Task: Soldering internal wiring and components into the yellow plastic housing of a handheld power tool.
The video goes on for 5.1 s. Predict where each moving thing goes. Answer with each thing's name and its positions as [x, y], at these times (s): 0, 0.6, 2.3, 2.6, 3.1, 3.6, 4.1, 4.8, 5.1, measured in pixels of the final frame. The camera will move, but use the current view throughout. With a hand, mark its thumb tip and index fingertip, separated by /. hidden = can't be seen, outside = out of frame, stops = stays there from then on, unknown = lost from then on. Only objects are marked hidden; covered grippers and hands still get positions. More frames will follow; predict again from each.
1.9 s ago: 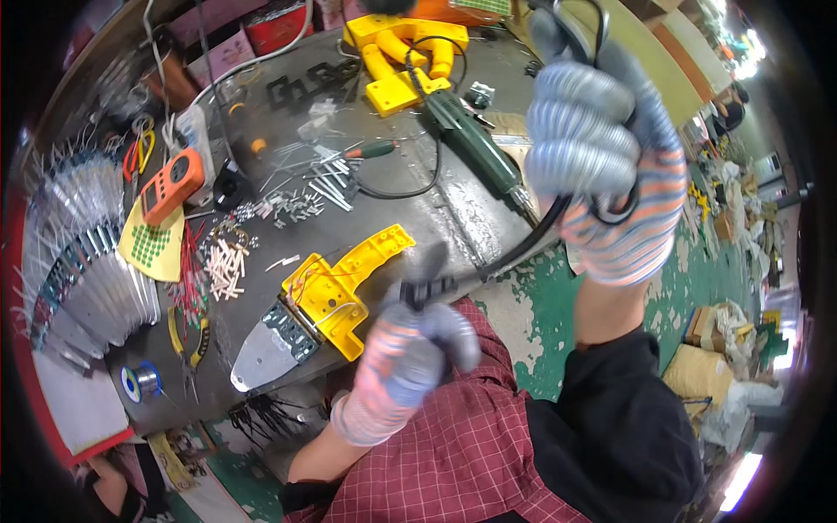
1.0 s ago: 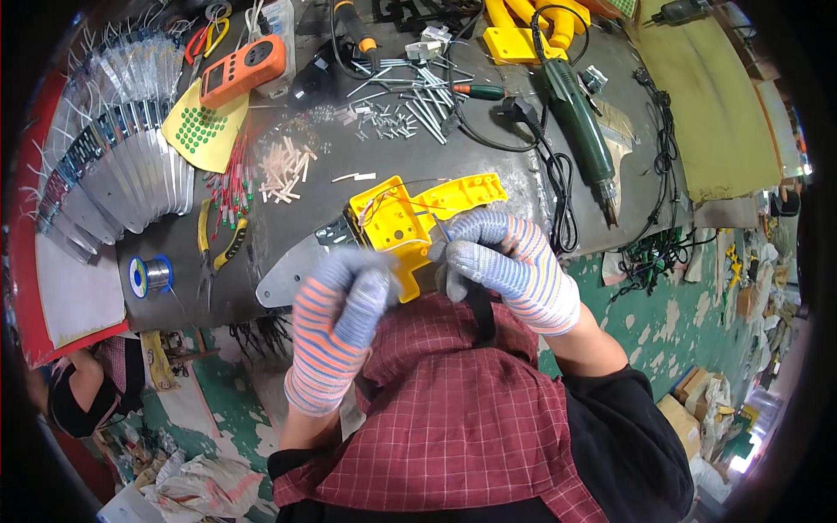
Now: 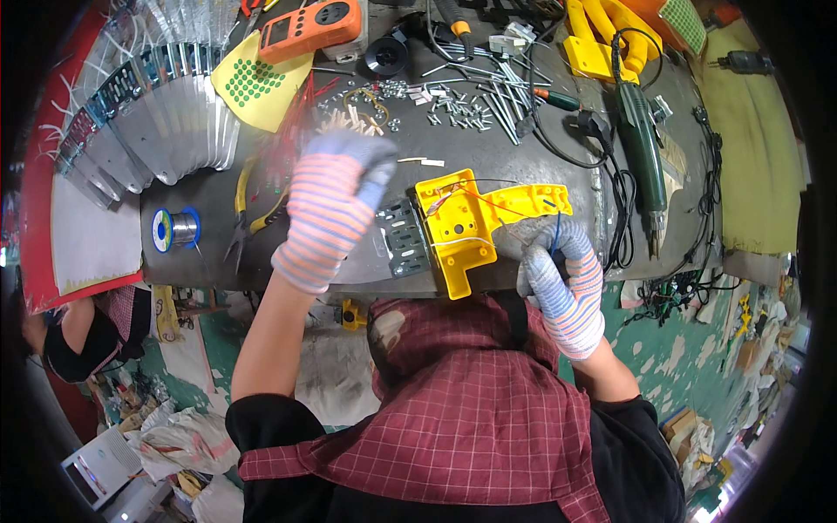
black power cord with plug: [620, 209] [628, 211] [623, 218] [626, 221] [627, 219] [636, 221] [625, 212] stops
short white insulating sleeve: hidden [487, 255] [488, 270] [500, 267] [514, 275] hidden hidden hidden hidden
left hand: [380, 161]/[382, 148] [455, 272]/[437, 251] [469, 286]/[482, 280] [494, 282]/[505, 265] [479, 279]/[474, 266] [394, 357]/[401, 333] [439, 262]/[451, 242] [457, 251]/[461, 234] [461, 249]/[459, 237]
right hand: [524, 258]/[530, 255] [526, 280]/[537, 268] [513, 285]/[512, 269] [531, 277]/[524, 253] [524, 290]/[522, 269] [485, 266]/[493, 245] [495, 237]/[498, 227] [477, 254]/[482, 237] [493, 242]/[500, 208]

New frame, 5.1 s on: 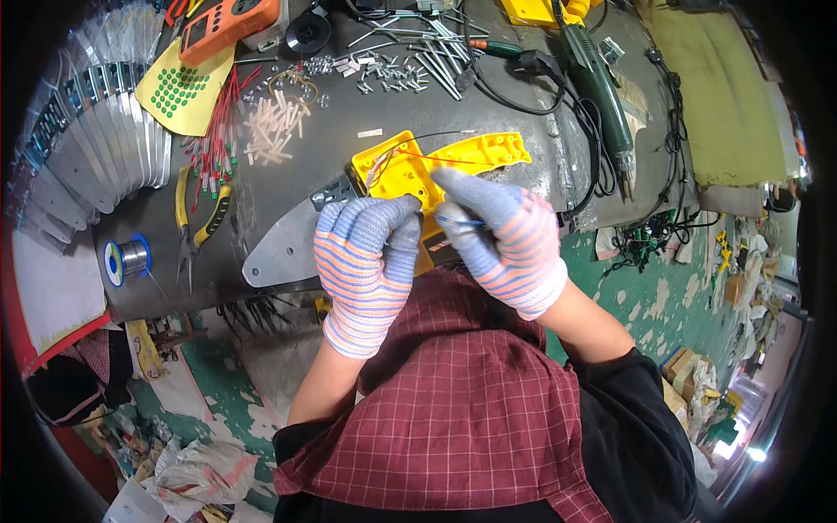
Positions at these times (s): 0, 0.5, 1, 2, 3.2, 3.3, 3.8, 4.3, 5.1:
left hand: [414, 220]/[409, 207] [415, 217]/[409, 205] [404, 208]/[404, 188] [411, 199]/[408, 187] [408, 200]/[405, 187] [408, 201]/[404, 187] [410, 204]/[409, 191] [411, 198]/[412, 187] [422, 205]/[416, 193]
right hand: [447, 206]/[449, 167] [441, 149]/[440, 135] [429, 215]/[428, 197] [435, 196]/[437, 172] [433, 196]/[430, 179] [430, 196]/[429, 182] [437, 198]/[437, 180] [454, 219]/[435, 204] [442, 199]/[436, 171]

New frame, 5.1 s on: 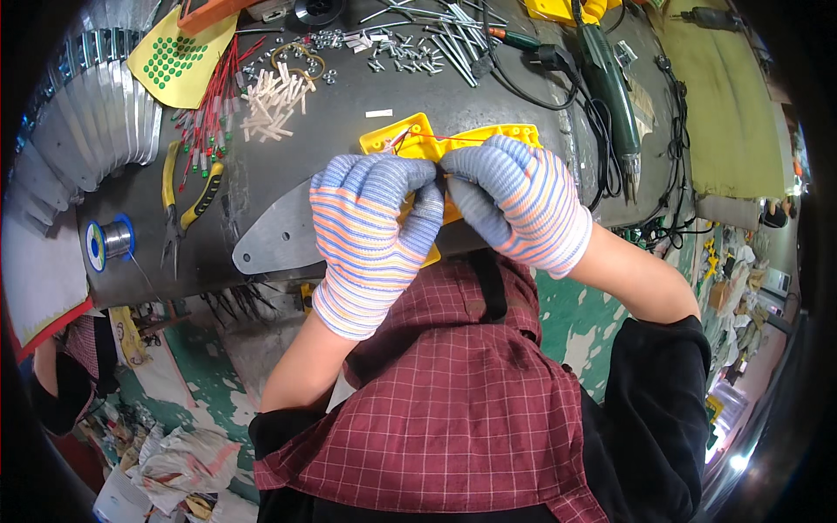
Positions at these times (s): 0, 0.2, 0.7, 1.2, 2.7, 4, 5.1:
black power cord with plug: [603, 148] [606, 155] [617, 170] [626, 148] [637, 125] [611, 85] [618, 98]
left hand: [429, 193]/[425, 180] [425, 191]/[425, 177] [427, 186]/[430, 177] [420, 203]/[427, 186] [436, 105]/[435, 98] [449, 118]/[456, 106] [457, 122]/[457, 112]
right hand: [454, 187]/[449, 158] [454, 186]/[440, 167] [456, 188]/[451, 169] [541, 166]/[538, 148] [471, 89]/[480, 82] [481, 112]/[475, 113] [478, 128]/[477, 110]

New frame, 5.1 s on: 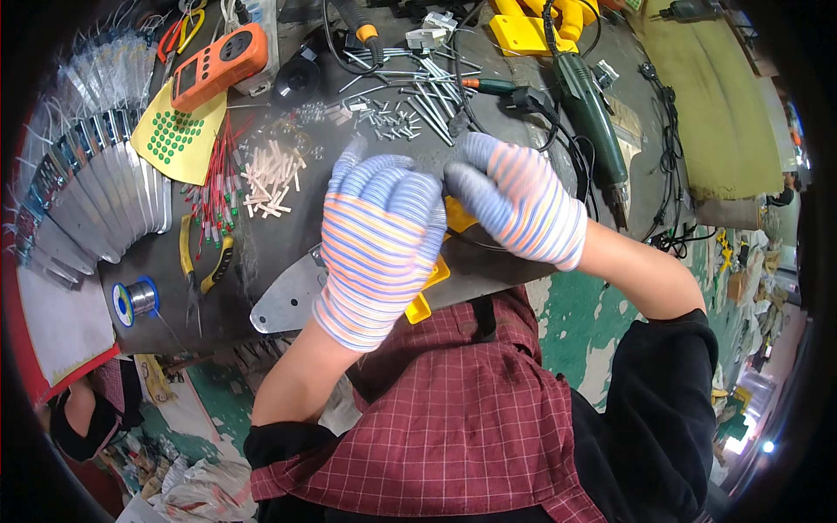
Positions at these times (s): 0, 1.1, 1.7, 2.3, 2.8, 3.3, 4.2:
black power cord with plug: [577, 160] [542, 166] [549, 187] [565, 201] stops
small white wire connector: hidden hidden hidden [472, 166] [467, 172] [460, 182] [450, 188]
left hand: [432, 194]/[431, 185] [448, 209]/[439, 193] [445, 202]/[437, 190] [439, 195]/[435, 189] [441, 196]/[436, 190] [443, 198]/[435, 186] [441, 208]/[433, 191]
right hand: [453, 198]/[450, 180] [360, 108]/[367, 84] [395, 104]/[392, 86] [488, 166]/[476, 162] [479, 177]/[474, 168] [477, 185]/[465, 170] [468, 184]/[461, 168]

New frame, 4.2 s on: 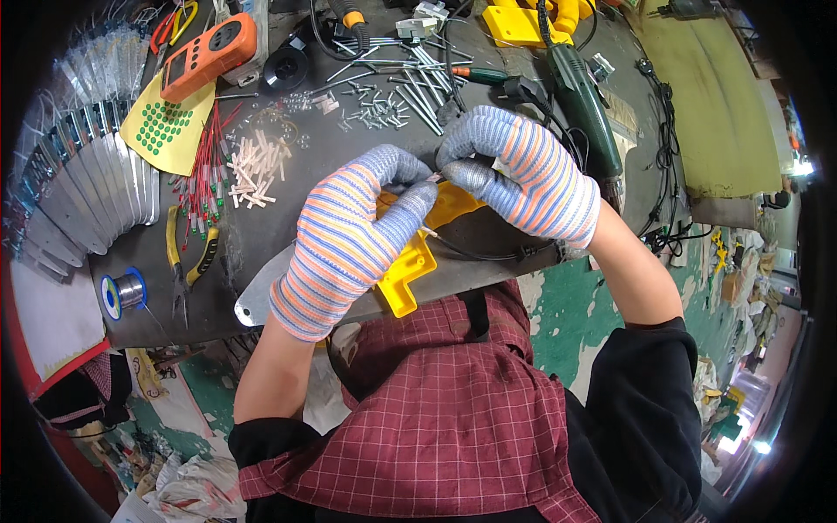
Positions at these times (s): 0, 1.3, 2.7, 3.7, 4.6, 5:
black power cord with plug: [574, 150] [591, 169] [561, 161] stops
yellow tool housing with metal plate: [390, 243] [370, 258] stops
short white insulating sleeve: [428, 231] [438, 215] hidden hidden hidden hidden
small white wire connector: [435, 177] [415, 186] [422, 181] stops
short piece of solder wire: hidden hidden hidden hidden [435, 388] [409, 384]
left hand: [428, 199]/[420, 181] [402, 200]/[401, 191] [310, 336]/[295, 331] [264, 345]/[264, 344] [246, 402]/[235, 376] [399, 411]/[402, 386]
right hand: [456, 174]/[449, 157] [509, 228]/[512, 207] [433, 340]/[410, 338] [381, 418]/[366, 409] [477, 380]/[467, 365] [435, 391]/[417, 376]

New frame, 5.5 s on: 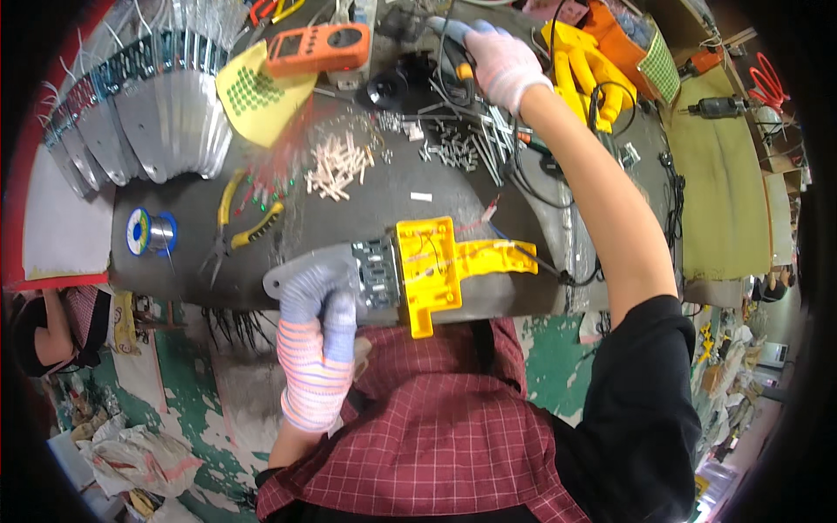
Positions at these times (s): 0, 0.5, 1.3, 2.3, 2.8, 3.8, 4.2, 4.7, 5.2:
black and orange soldering iron: [458, 59] [624, 243] [604, 249] [621, 251] [656, 189] [622, 188] [617, 192] [623, 195] [625, 191]
short piece of solder wire: hidden hidden [422, 277] [426, 277] [409, 214] [476, 194] [479, 195] stops
left hand: [341, 297]/[338, 278] [394, 312]/[381, 313] [405, 307]/[391, 307] [415, 303]/[401, 304] [396, 241]/[380, 244] [457, 206]/[439, 203] [463, 205]/[446, 197] [458, 209]/[441, 201] [462, 203]/[444, 197]
right hand: [472, 61]/[449, 27] [699, 281]/[700, 205] [697, 255]/[702, 204] [718, 259]/[711, 213] [727, 206]/[727, 161] [682, 191]/[689, 149] [681, 196]/[686, 157] [675, 205]/[697, 160] [686, 194]/[691, 157]

